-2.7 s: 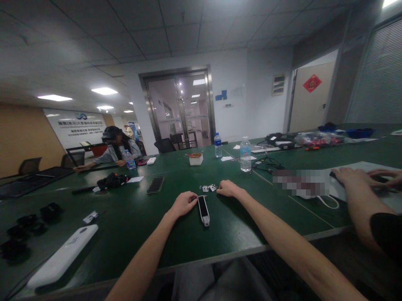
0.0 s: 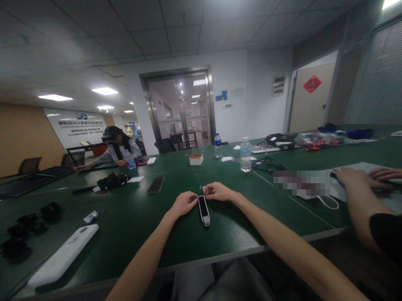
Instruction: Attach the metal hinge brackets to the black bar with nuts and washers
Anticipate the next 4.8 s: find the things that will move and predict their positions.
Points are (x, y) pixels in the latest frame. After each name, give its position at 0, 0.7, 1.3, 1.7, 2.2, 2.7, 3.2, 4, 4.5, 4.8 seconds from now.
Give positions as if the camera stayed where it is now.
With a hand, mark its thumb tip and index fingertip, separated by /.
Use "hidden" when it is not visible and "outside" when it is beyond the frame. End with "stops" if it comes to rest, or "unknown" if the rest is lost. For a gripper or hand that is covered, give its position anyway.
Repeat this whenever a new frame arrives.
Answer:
metal hinge bracket: hidden (213, 189) (214, 182) (223, 183) hidden hidden hidden hidden (224, 183) (224, 183)
right hand: (206, 197)/(205, 195) (213, 190)/(207, 187) (218, 179)/(216, 179) (225, 179)/(223, 179) (215, 189)/(215, 188) (216, 189)/(217, 190) (215, 192)/(217, 194) (209, 195)/(208, 194) stops

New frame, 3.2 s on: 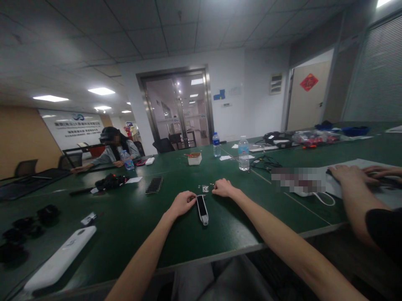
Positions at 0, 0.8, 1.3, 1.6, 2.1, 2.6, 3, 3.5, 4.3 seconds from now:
right hand: (213, 192)/(216, 193) (208, 194)/(206, 193) (208, 194)/(205, 195) (208, 194)/(205, 194) (209, 199)/(207, 198) (208, 194)/(207, 194) (208, 196)/(206, 195) (208, 196)/(206, 195) (206, 199)/(204, 195)

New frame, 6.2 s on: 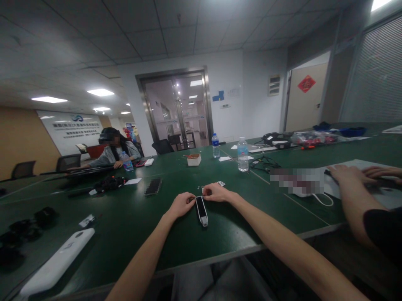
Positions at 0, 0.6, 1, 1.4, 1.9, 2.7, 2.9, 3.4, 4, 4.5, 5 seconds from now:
right hand: (205, 198)/(205, 197) (206, 198)/(205, 197) (206, 198)/(205, 197) (208, 197)/(205, 195) (216, 187)/(213, 184) (213, 190)/(213, 191) (213, 192)/(213, 193) (207, 196)/(206, 195) (207, 198)/(206, 196) (206, 199)/(205, 196) (209, 192)/(206, 187)

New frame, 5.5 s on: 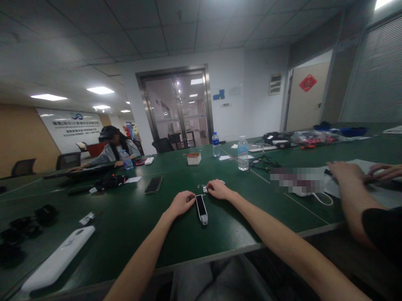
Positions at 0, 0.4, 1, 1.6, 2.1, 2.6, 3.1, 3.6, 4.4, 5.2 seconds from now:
metal hinge bracket: (205, 188) (206, 186) (208, 185) (209, 185) (216, 177) (220, 180) (219, 182) hidden hidden hidden
right hand: (209, 189)/(207, 190) (211, 186)/(208, 186) (210, 186)/(209, 184) (210, 185)/(210, 187) (219, 175)/(217, 176) (222, 177)/(222, 177) (222, 179)/(221, 179) (211, 191)/(209, 191) (217, 187)/(212, 185) (209, 191)/(210, 191)

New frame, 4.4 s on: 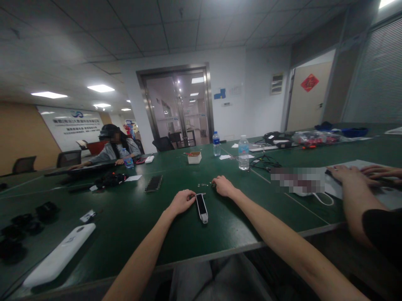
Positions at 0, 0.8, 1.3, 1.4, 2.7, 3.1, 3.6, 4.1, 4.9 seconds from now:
right hand: (217, 186)/(212, 184) (209, 190)/(210, 190) (207, 189)/(207, 190) (206, 188)/(207, 189) (207, 192)/(207, 194) (207, 195)/(207, 196) (207, 196)/(207, 196) (207, 195)/(207, 196) (211, 187)/(208, 184)

